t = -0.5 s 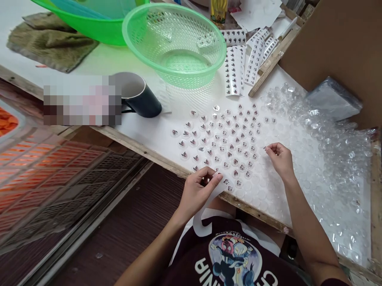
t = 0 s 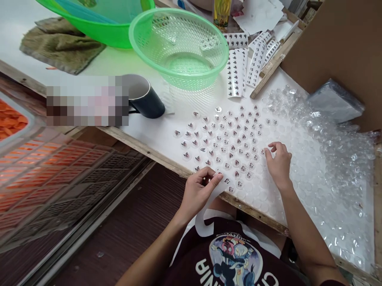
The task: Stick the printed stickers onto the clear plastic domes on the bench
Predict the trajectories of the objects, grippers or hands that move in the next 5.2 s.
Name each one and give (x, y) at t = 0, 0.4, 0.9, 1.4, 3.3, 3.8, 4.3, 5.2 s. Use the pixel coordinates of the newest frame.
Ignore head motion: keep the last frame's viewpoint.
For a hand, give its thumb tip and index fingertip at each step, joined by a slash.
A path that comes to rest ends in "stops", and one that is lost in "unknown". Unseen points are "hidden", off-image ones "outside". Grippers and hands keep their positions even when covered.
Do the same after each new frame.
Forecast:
nearly empty white sticker strip: (203, 213) (209, 207) (209, 206) (212, 202) hidden hidden hidden hidden
white strip of printed stickers: (240, 71) (240, 71) (240, 71) (240, 71) (240, 71) (240, 75) (270, 121) (228, 220)
small printed sticker: hidden (226, 173) (235, 172) (264, 140) hidden hidden hidden hidden
left hand: (221, 175)/(215, 184) (223, 176)/(219, 180) (222, 174)/(218, 181) (221, 175)/(220, 180) (280, 162)/(281, 152) (231, 96)/(233, 99) (263, 133)/(270, 133) (230, 192)/(228, 196)
right hand: (266, 149)/(267, 149) (225, 178)/(227, 181) (238, 172)/(238, 172) (263, 143)/(274, 135) unknown

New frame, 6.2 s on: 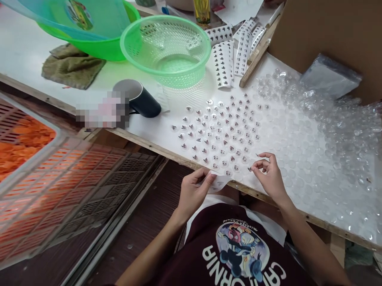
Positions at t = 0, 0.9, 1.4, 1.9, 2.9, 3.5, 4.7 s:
white strip of printed stickers: (219, 181) (212, 182) (208, 182) (193, 198) (210, 193) (213, 185) (215, 187)
small printed sticker: (249, 168) (238, 175) (237, 177) hidden hidden hidden hidden
small printed sticker: hidden hidden hidden hidden (227, 173) (248, 180) (246, 181)
left hand: (214, 175)/(211, 184) (213, 175)/(210, 183) (213, 178)/(214, 180) (219, 177)/(219, 173) (217, 173)/(214, 179) stops
right hand: (253, 166)/(259, 157) (239, 174)/(240, 178) (239, 173)/(239, 171) (215, 186)/(207, 181) (229, 172)/(231, 165) (250, 176)/(256, 167) (254, 167)/(257, 166)

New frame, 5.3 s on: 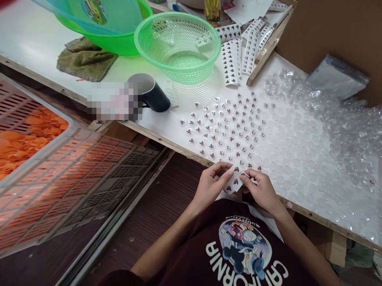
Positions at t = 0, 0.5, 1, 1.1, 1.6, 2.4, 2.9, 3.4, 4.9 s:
small printed sticker: (242, 175) (241, 174) (246, 165) (260, 158) stops
small printed sticker: hidden hidden hidden hidden hidden hidden (242, 170) (250, 166) (267, 155)
right hand: (240, 176)/(240, 182) (244, 174)/(245, 173) (248, 165)/(257, 155) (260, 159)/(270, 151) (258, 159)/(259, 150) (261, 148)/(262, 146) (240, 173)/(242, 175) (252, 167)/(252, 169) (268, 153)/(269, 155)

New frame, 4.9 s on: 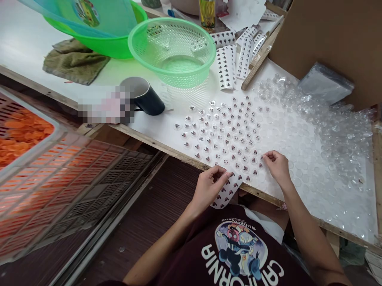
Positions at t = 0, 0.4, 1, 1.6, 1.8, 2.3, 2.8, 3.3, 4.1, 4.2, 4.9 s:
white strip of printed stickers: (227, 191) (228, 190) (229, 193) (235, 184) (234, 184) (233, 184) (233, 183) (231, 185) (236, 189) (239, 189) (234, 186)
small printed sticker: hidden hidden (240, 177) (249, 159) (261, 143) (258, 145) stops
small printed sticker: hidden hidden hidden hidden hidden hidden hidden (237, 169) (240, 173) (246, 170) (256, 181)
left hand: (231, 173)/(227, 179) (231, 171)/(228, 179) (232, 172)/(228, 180) (233, 173)/(231, 179) (231, 172)/(229, 178) (231, 172)/(229, 178) (231, 171)/(229, 177) (231, 170)/(228, 177) (237, 175)/(234, 181) (237, 177)/(235, 182) (231, 175)/(228, 180)
right hand: (263, 155)/(263, 158) (254, 160)/(256, 158) (244, 175)/(245, 179) (253, 157)/(262, 150) (264, 142)/(274, 136) (263, 143)/(266, 135) (263, 147)/(266, 151) (240, 172)/(242, 172) (241, 171)/(247, 159) (249, 169)/(257, 160) (256, 180)/(258, 171)

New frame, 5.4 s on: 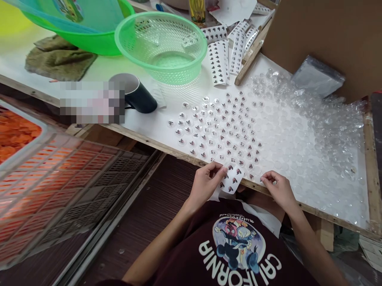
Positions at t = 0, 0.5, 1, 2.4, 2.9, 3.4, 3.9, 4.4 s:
small printed sticker: hidden hidden (242, 176) (238, 172) (264, 162) (258, 167) stops
left hand: (227, 169)/(224, 175) (228, 170)/(225, 176) (234, 174)/(233, 175) (233, 175)/(230, 184) (232, 174)/(228, 183) stops
right hand: (262, 177)/(263, 181) (259, 177)/(260, 174) (242, 177)/(244, 178) (241, 174)/(246, 165) (267, 162)/(277, 157) (259, 167)/(261, 159) (270, 166)/(273, 159) (266, 167)/(267, 172)

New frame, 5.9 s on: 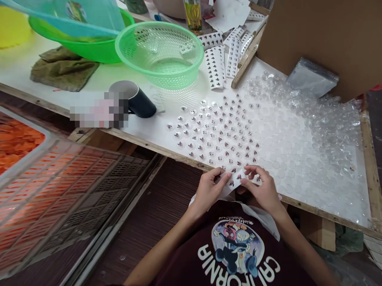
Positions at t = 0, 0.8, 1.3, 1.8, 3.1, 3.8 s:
white strip of printed stickers: (232, 182) (227, 195) (225, 194) (225, 192) (227, 187) (228, 193)
small printed sticker: (239, 177) (248, 173) (267, 157) (262, 154) stops
small printed sticker: hidden (235, 182) (239, 180) (237, 179) (237, 175) (241, 173)
left hand: (231, 173)/(227, 183) (234, 174)/(231, 182) (234, 175)/(229, 183) (233, 174)/(229, 181) (233, 170)/(227, 180) (235, 173)/(233, 172)
right hand: (244, 176)/(246, 172) (249, 172)/(249, 174) (268, 158)/(279, 151) (263, 152)/(269, 146) (245, 170)/(247, 167) (243, 175)/(242, 174)

